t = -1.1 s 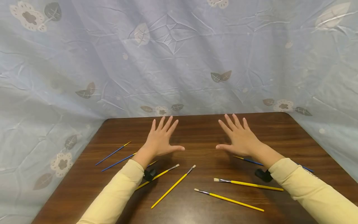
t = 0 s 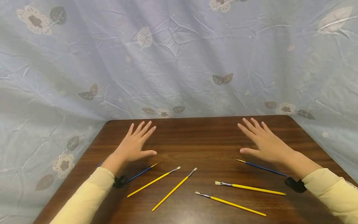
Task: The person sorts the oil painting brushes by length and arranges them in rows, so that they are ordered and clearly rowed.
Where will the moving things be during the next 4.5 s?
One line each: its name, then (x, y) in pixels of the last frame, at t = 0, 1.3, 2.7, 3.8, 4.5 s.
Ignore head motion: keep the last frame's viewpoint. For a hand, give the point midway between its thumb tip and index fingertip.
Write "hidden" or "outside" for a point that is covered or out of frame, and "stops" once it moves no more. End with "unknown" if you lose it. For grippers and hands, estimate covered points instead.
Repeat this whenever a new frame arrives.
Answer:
thin blue paintbrush: (115, 155) (115, 155) (115, 155) (116, 155) (123, 149)
thin blue paintbrush: (289, 163) (289, 163) (289, 163) (288, 161) (282, 154)
left hand: (155, 139) (122, 150) (118, 153) (118, 153) (125, 147)
right hand: (238, 137) (276, 151) (280, 157) (279, 158) (273, 151)

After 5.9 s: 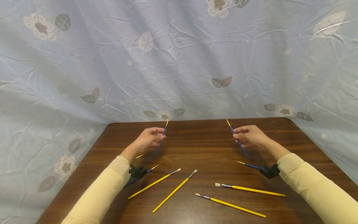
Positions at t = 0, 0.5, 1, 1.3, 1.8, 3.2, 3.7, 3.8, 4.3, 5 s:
thin blue paintbrush: (162, 138) (176, 135) (183, 134) (187, 133) (193, 133) (196, 132) stops
thin blue paintbrush: (237, 138) (225, 135) (216, 134) (211, 134) (208, 133) stops
left hand: (164, 134) (176, 131) (183, 129) (187, 129) (193, 129) (196, 131) stops
right hand: (233, 134) (220, 129) (213, 129) (209, 128) (206, 127) (206, 130) stops

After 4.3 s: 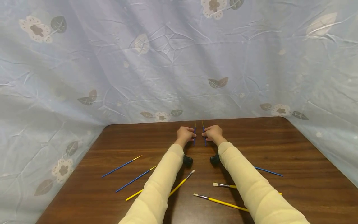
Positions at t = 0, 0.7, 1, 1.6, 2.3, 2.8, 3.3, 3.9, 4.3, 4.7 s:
left hand: (195, 133) (194, 133) (194, 133) (195, 133) (194, 129) (187, 131) (174, 137) (159, 150) (148, 159) (139, 168)
right hand: (203, 132) (203, 132) (203, 132) (202, 132) (205, 128) (210, 128) (216, 132) (224, 140) (234, 147) (244, 153)

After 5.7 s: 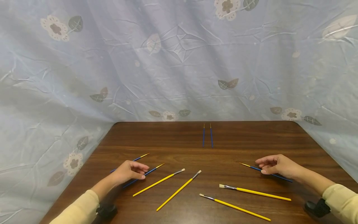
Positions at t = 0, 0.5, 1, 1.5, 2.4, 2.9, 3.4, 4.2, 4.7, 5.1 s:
thin blue paintbrush: (144, 175) (144, 175) (144, 176) (145, 176) (162, 154) (176, 146) (184, 139) (188, 136) (191, 135) (192, 134)
thin blue paintbrush: (265, 172) (265, 172) (266, 172) (266, 171) (256, 156) (246, 145) (237, 140) (227, 136) (224, 136) (221, 136)
left hand: (147, 172) (147, 173) (148, 174) (148, 173) (164, 151) (178, 142) (185, 134) (188, 131) (191, 132) (192, 131)
right hand: (257, 166) (258, 169) (257, 169) (257, 168) (248, 153) (238, 141) (231, 134) (223, 130) (221, 131) (219, 131)

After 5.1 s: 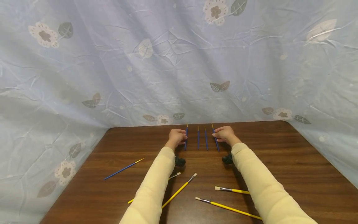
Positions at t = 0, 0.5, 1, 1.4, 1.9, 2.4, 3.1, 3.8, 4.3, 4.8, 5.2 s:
left hand: (186, 134) (186, 136) (187, 136) (187, 136) (187, 136) (187, 136) (185, 135) (165, 139) (153, 143) (137, 152) (128, 161)

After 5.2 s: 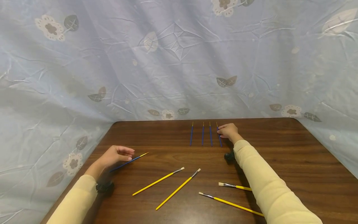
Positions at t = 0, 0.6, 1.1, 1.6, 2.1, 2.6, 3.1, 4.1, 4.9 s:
thin blue paintbrush: (129, 162) (129, 162) (129, 162) (131, 160) (141, 152) (157, 146) (171, 138) (181, 134) (183, 133)
left hand: (133, 155) (133, 159) (134, 159) (136, 156) (144, 148) (160, 140) (172, 133) (181, 128) (183, 130)

